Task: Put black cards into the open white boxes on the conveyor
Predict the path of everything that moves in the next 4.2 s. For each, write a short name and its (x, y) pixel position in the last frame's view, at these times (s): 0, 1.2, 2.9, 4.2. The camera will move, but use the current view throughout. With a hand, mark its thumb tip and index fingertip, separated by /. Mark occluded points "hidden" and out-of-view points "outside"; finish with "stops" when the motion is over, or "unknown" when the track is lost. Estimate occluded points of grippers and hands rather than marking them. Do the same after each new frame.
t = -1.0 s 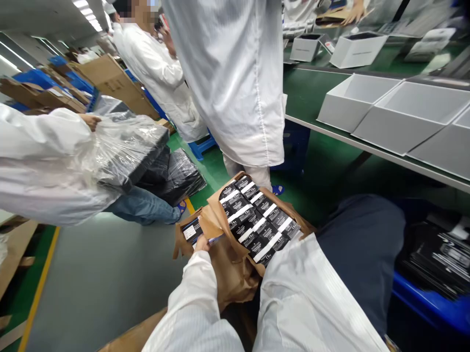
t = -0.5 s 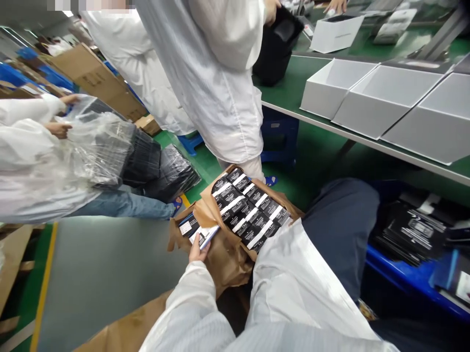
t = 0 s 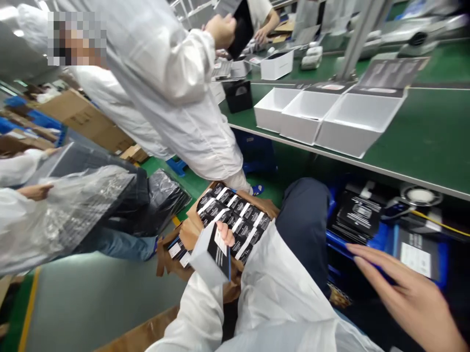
stack of black cards with white labels: (211, 254) (414, 283) (446, 247) (430, 248)
left hand: (205, 219)/(219, 227) (403, 289)/(395, 265) (458, 279)/(422, 234) (387, 291)/(402, 295)
right hand: (358, 267)/(350, 253) outside (438, 253)/(430, 250) (438, 281)/(435, 276)

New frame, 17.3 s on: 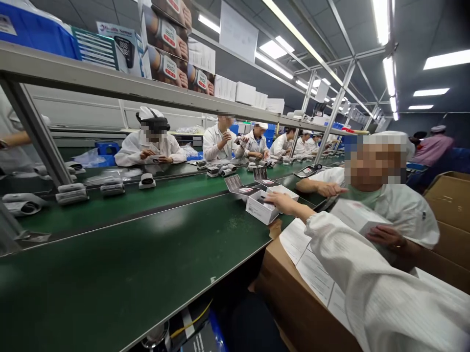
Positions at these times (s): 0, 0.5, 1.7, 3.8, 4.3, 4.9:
open white box: (262, 205) (226, 223) (95, 307) hidden hidden hidden
open white box: (280, 194) (255, 209) hidden hidden hidden hidden
open white box: hidden hidden (277, 216) (172, 264) (123, 301) (123, 301)
open white box: hidden hidden hidden (218, 242) (191, 262) (191, 262)
right hand: (276, 198)/(267, 194) (247, 229)/(240, 223) outside (187, 277)/(198, 264) outside outside

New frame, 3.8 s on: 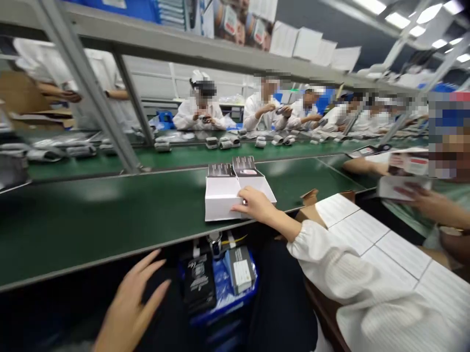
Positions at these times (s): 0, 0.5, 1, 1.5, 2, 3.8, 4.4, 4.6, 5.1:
open white box: (222, 197) outside stops
open white box: (257, 190) (74, 228) stops
open white box: hidden (302, 182) (302, 182) (302, 182) (302, 182) (232, 188) (174, 212) (175, 218) (175, 218)
open white box: hidden hidden hidden hidden (323, 176) (262, 185) (218, 207) stops
open white box: hidden hidden hidden hidden hidden (287, 178) (255, 197) (255, 203) (255, 203)
black card with blue edge: hidden (236, 267) (232, 274) (201, 205) outside stops
black card with blue edge: hidden hidden hidden hidden (240, 264) (79, 228) stops
left hand: (169, 284)/(172, 266) (180, 312)/(202, 289) (203, 311)/(215, 302) (192, 308)/(203, 277) (186, 314)/(204, 295) (216, 205)/(213, 185) (188, 239)/(188, 226) (190, 288)/(200, 266) (188, 313)/(207, 295)
right hand: (232, 207)/(240, 201) (241, 279)/(240, 273) (236, 284)/(236, 290) (210, 227)/(205, 219) (244, 282)/(243, 286) (274, 183)/(269, 185) (236, 226)/(233, 218) (242, 271)/(237, 263) (240, 283)/(244, 288)

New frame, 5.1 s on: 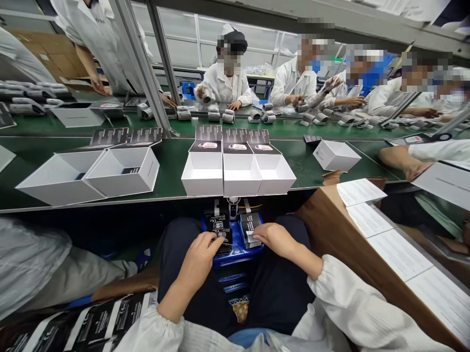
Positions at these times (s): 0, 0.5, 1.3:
black card with white print: (250, 226) (198, 166) (204, 176)
left hand: (210, 246)/(225, 238) (209, 228)/(211, 215) (213, 245)/(227, 236)
right hand: (253, 236)/(255, 240) (211, 175)/(205, 167) (251, 229)/(252, 233)

